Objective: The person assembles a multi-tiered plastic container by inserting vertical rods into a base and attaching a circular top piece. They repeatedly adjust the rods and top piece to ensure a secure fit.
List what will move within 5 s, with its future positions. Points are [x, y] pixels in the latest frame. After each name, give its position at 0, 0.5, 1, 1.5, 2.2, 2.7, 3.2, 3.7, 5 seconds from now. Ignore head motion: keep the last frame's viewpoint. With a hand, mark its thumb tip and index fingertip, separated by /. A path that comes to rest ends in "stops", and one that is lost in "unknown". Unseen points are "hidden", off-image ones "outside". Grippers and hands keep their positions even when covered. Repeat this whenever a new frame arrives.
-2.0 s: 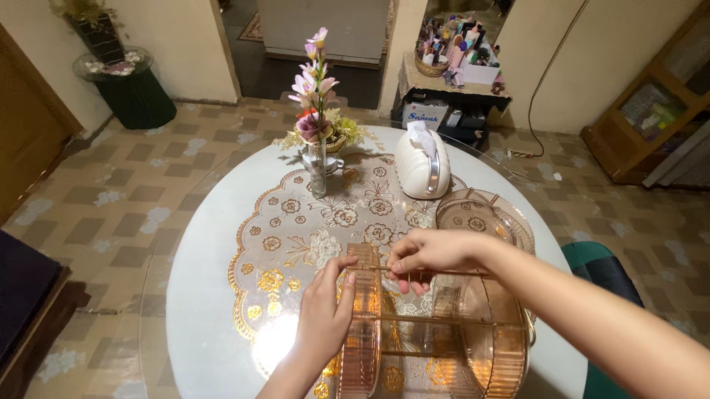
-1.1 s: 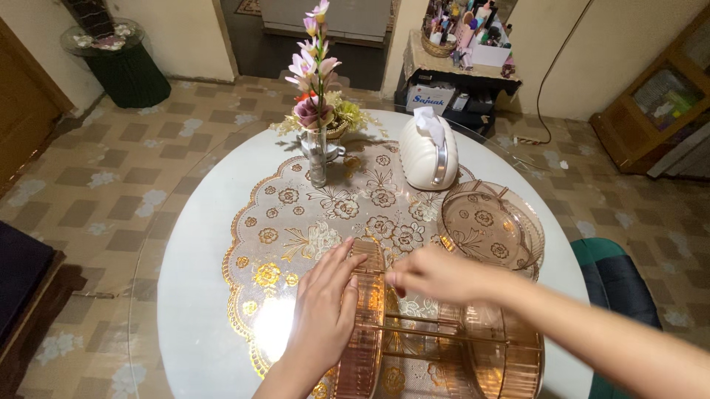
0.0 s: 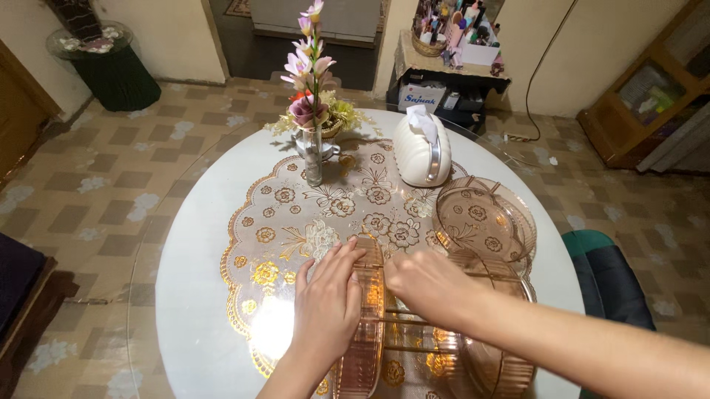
tiered amber plastic organizer with gold rods: [427, 321] [430, 334] [426, 285] [418, 282] [421, 301] [403, 273] [399, 273] [398, 277] [386, 246]
left hand: [349, 280]/[357, 255] [353, 290]/[361, 289] [353, 312]/[338, 292] [351, 318]/[333, 301] [345, 273]/[338, 263] [329, 240]/[337, 221] [319, 271]/[328, 254] [342, 282]/[354, 262] [425, 301]/[430, 291]
right hand: [406, 278]/[403, 274] [418, 270]/[421, 278] [407, 271]/[410, 267] [403, 284]/[404, 281] [464, 261]/[488, 248] [444, 308]/[497, 275] [433, 320]/[484, 290] [425, 329]/[481, 297] [406, 308]/[399, 324]

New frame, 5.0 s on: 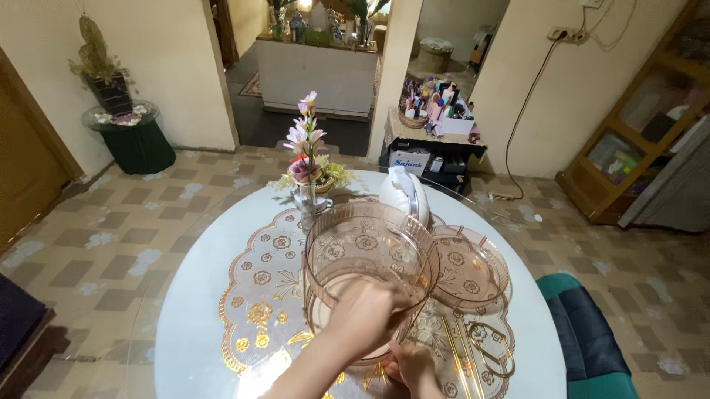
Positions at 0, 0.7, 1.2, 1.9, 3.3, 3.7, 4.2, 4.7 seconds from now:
tiered amber plastic organizer with gold rods: [368, 272] [365, 275] [365, 275] [367, 276] [368, 270] [365, 263] [359, 263] [337, 260]
left hand: [397, 312]/[401, 304] [289, 277]/[277, 246] [316, 313]/[294, 271] [340, 311]/[324, 264] [341, 327]/[332, 282] [346, 324]/[336, 282] [354, 309]/[333, 291] [330, 318]/[304, 270]
right hand: [392, 338]/[387, 355] [472, 301]/[465, 291] [439, 295]/[474, 267] [402, 322]/[426, 274] [409, 321]/[419, 274] [421, 310]/[441, 263] [471, 346]/[489, 321] [466, 371]/[474, 345]

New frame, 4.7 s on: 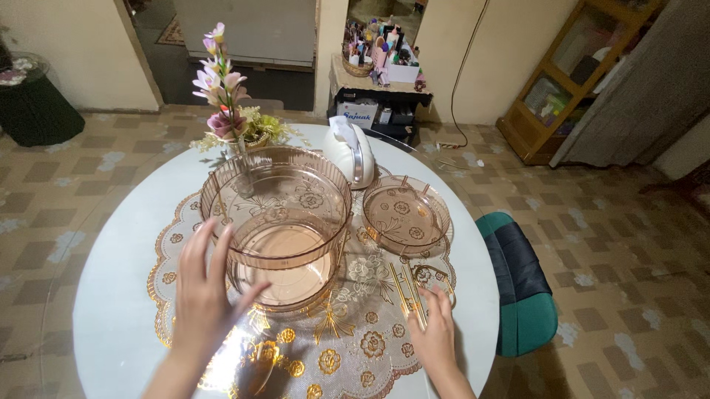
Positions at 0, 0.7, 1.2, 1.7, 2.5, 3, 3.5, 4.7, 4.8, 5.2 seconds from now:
tiered amber plastic organizer with gold rods: [280, 227] [280, 227] [280, 227] [280, 227] [280, 227] [285, 244] stops
thin gold metal rod: [413, 294] [413, 294] [413, 294] [409, 285] [400, 267] [413, 237] [405, 238] [414, 234] [413, 233] [406, 242]
left hand: [265, 283]/[228, 236] [291, 341]/[280, 292] [296, 340]/[282, 291] [293, 340]/[279, 290] [310, 339]/[298, 289] [266, 331]/[247, 305] [227, 268]/[220, 238] [226, 289]/[229, 240] [231, 285]/[237, 239] [275, 304]/[280, 267]
right hand: [413, 315]/[421, 291] [401, 331]/[408, 310] [408, 319]/[411, 314] [405, 317]/[411, 317] [405, 288]/[394, 286] [418, 257]/[407, 251] [405, 263]/[396, 247] [409, 251]/[407, 242] [408, 252]/[405, 243] [399, 254]/[397, 238]

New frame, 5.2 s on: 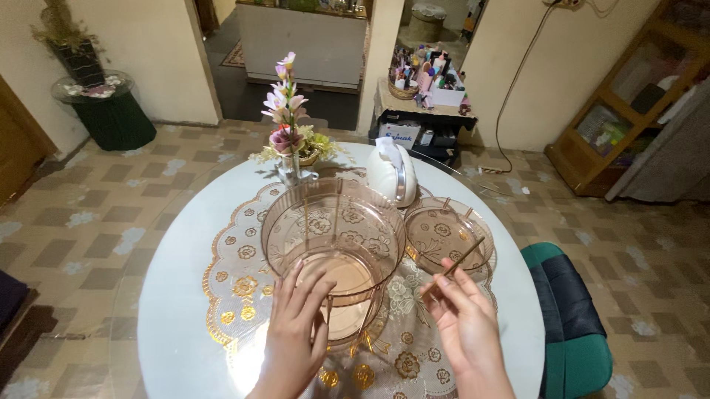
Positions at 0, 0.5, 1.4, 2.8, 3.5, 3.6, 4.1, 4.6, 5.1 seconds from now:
tiered amber plastic organizer with gold rods: [334, 257] [338, 252] [348, 252] [348, 256] stops
thin gold metal rod: [453, 268] [449, 249] [416, 250] [479, 260] [463, 243] [448, 245] [436, 246] [422, 239] [410, 237]
left hand: [320, 317]/[329, 281] [345, 305]/[343, 289] [344, 297]/[334, 284] [352, 302]/[331, 291] [367, 317]/[348, 283] [353, 307]/[342, 279] [332, 301]/[325, 267] [337, 304]/[331, 272] [338, 306]/[333, 272]
right hand: [445, 281]/[442, 264] [432, 270]/[428, 253] [419, 282]/[429, 282] [464, 264]/[456, 256] [442, 256]/[444, 245] [429, 256]/[429, 249] [414, 257]/[414, 255] [403, 255]/[403, 251] [393, 257]/[395, 252]

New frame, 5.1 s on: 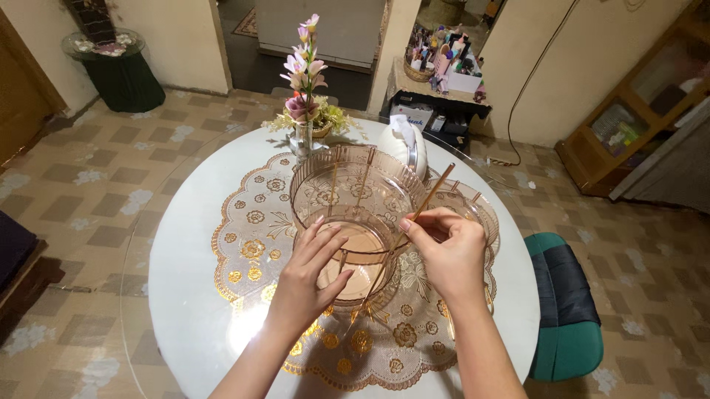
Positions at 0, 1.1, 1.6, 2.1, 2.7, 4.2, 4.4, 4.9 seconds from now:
thin gold metal rod: [423, 207] [409, 209] stops
right hand: [406, 224]/[408, 221] [397, 224]/[405, 224] [405, 228]/[397, 216] [403, 226]/[401, 218] [403, 229]/[399, 218] [394, 235]/[392, 225] [395, 235]/[395, 227] [404, 240]/[401, 216]

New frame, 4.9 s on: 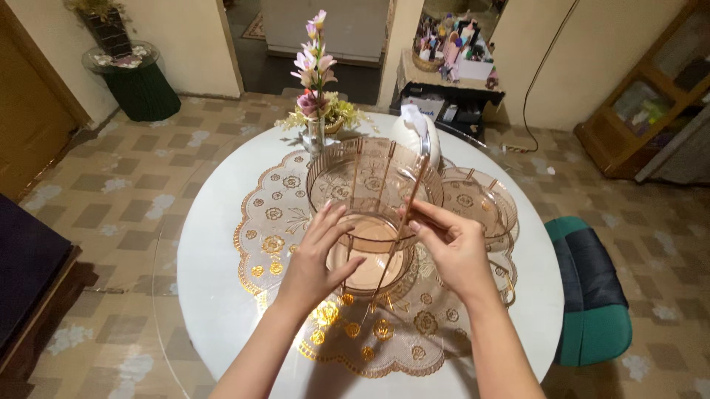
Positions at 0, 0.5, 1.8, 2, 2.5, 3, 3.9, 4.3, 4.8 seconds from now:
left hand: [362, 258]/[352, 227] [363, 257]/[352, 227] [406, 227]/[395, 220] [420, 219]/[408, 215] [402, 230]/[390, 232] [398, 228]/[395, 230] [354, 253]/[348, 226] [358, 253]/[348, 226] [351, 254]/[345, 219]
right hand: [413, 225]/[409, 202] [408, 221]/[403, 209] [409, 271]/[417, 217] [422, 274]/[425, 219] [417, 273]/[421, 211] [418, 274]/[422, 212] [401, 227]/[391, 215] [400, 221]/[399, 214] [405, 228]/[396, 211]

